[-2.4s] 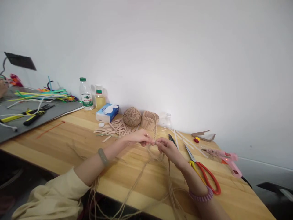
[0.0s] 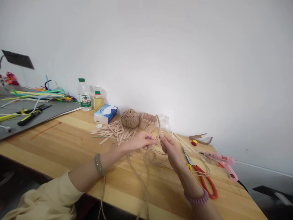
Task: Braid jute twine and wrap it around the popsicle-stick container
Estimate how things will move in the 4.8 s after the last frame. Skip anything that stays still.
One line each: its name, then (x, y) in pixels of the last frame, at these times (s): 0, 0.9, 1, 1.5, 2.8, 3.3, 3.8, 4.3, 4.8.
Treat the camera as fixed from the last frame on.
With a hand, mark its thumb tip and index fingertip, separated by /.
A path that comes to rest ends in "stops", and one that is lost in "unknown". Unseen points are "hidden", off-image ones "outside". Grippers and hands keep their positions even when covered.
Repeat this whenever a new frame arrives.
partly braided jute twine strands: (158, 140) (157, 139) (156, 139) (156, 140) (155, 141) (149, 148) (144, 149) (152, 148) (153, 149)
left hand: (157, 142)/(154, 146) (156, 139)/(152, 143) (155, 139)/(152, 142) (154, 140)/(152, 142) (156, 141)/(154, 142) (152, 142)/(150, 148) (147, 128)/(145, 135) (155, 137)/(154, 144) (151, 154)/(153, 156)
right hand: (160, 135)/(161, 142) (158, 138)/(161, 142) (157, 139)/(158, 141) (157, 139)/(158, 142) (154, 140)/(157, 148) (147, 151)/(150, 158) (143, 160)/(151, 168) (151, 150)/(154, 158) (152, 150)/(155, 157)

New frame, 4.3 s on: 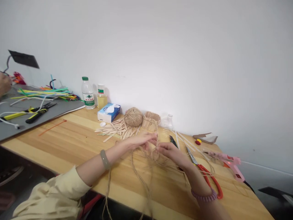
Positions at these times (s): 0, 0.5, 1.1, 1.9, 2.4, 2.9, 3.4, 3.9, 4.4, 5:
partly braided jute twine strands: (156, 147) (157, 148) (157, 145) (157, 138) (158, 140) (162, 139) (161, 141) (162, 140) (162, 138) (162, 138)
left hand: (159, 136)/(158, 143) (155, 152)/(157, 155) (159, 144)/(155, 148) (159, 137)/(155, 141) (159, 141)/(154, 144) (160, 139)/(159, 140) (160, 143)/(158, 142) (162, 143)/(159, 141) (159, 141)/(161, 143) (160, 143)/(162, 142)
right hand: (155, 148)/(158, 157) (156, 148)/(159, 156) (159, 145)/(160, 152) (164, 138)/(160, 134) (159, 140)/(159, 146) (163, 137)/(163, 145) (163, 138)/(163, 146) (163, 137)/(163, 145) (164, 137)/(165, 146) (162, 138)/(163, 145)

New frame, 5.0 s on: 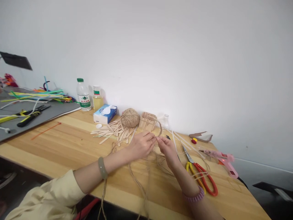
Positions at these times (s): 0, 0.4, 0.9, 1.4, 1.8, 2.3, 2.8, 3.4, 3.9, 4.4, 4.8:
partly braided jute twine strands: (157, 137) (161, 136) (186, 125) (155, 141) (151, 145) (152, 139) (145, 135) (147, 134) (154, 137) (158, 136) (158, 138)
left hand: (156, 143)/(158, 142) (151, 133)/(151, 130) (118, 101)/(122, 106) (158, 141)/(155, 147) (153, 145)/(145, 150) (151, 137)/(149, 143) (146, 126)/(144, 130) (150, 131)/(146, 137) (154, 138)/(149, 144) (159, 139)/(153, 144) (159, 140)/(154, 145)
right hand: (157, 137)/(159, 145) (162, 135)/(161, 140) (192, 128)/(191, 130) (153, 141)/(153, 148) (153, 149)/(152, 153) (157, 141)/(159, 146) (153, 149)/(146, 143) (175, 135)/(172, 133) (154, 138)/(152, 142) (160, 134)/(159, 139) (159, 135)/(159, 142)

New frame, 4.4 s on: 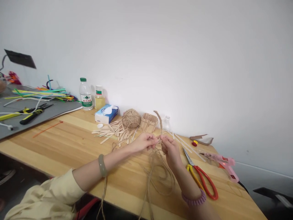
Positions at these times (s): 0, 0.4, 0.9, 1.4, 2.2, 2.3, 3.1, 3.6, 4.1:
partly braided jute twine strands: (160, 138) (160, 139) (157, 141) (157, 141) (154, 143) (155, 144) (155, 147) (151, 141) (147, 135)
left hand: (161, 141)/(155, 146) (161, 142)/(155, 146) (159, 141)/(155, 144) (157, 142)/(156, 144) (156, 145)/(153, 144) (156, 145)/(153, 144) (156, 147)/(153, 148) (153, 143)/(148, 147) (147, 126)/(145, 128)
right hand: (161, 136)/(160, 141) (161, 137)/(161, 144) (158, 139)/(159, 146) (158, 139)/(159, 145) (153, 144)/(156, 148) (153, 145)/(156, 150) (156, 148)/(162, 153) (157, 143)/(157, 144) (152, 147)/(150, 143)

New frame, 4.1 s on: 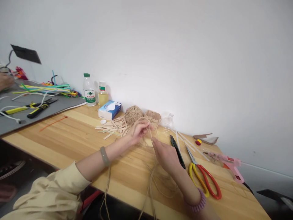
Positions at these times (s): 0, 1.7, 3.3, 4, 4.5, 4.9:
partly braided jute twine strands: (150, 132) (127, 103) (153, 129) (151, 127) (149, 125) (158, 129)
left hand: (150, 123)/(148, 125) (100, 86)/(99, 86) (134, 117)/(131, 119) unknown
right hand: (155, 145)/(153, 140) (209, 137)/(204, 129) (231, 134)/(235, 127) unknown

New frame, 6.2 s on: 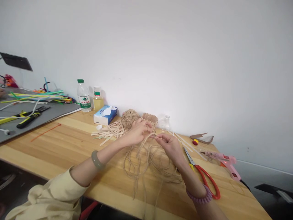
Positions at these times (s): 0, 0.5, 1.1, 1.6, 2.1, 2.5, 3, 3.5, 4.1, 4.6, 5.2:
left hand: (152, 135)/(153, 137) (156, 135)/(152, 142) (154, 133)/(151, 139) (155, 130)/(150, 137) (157, 138)/(155, 138) (151, 138)/(150, 137) (155, 137)/(155, 136) (155, 139)/(157, 139) (158, 138)/(157, 133) (156, 136)/(154, 141) (155, 134)/(155, 137)
right hand: (156, 137)/(155, 141) (154, 139)/(152, 141) (154, 139)/(152, 144) (157, 137)/(154, 142) (156, 137)/(153, 144) (156, 137)/(153, 141) (158, 135)/(156, 139) (158, 134)/(163, 144) (157, 136)/(155, 141) (153, 139)/(154, 141) (151, 139)/(156, 145)

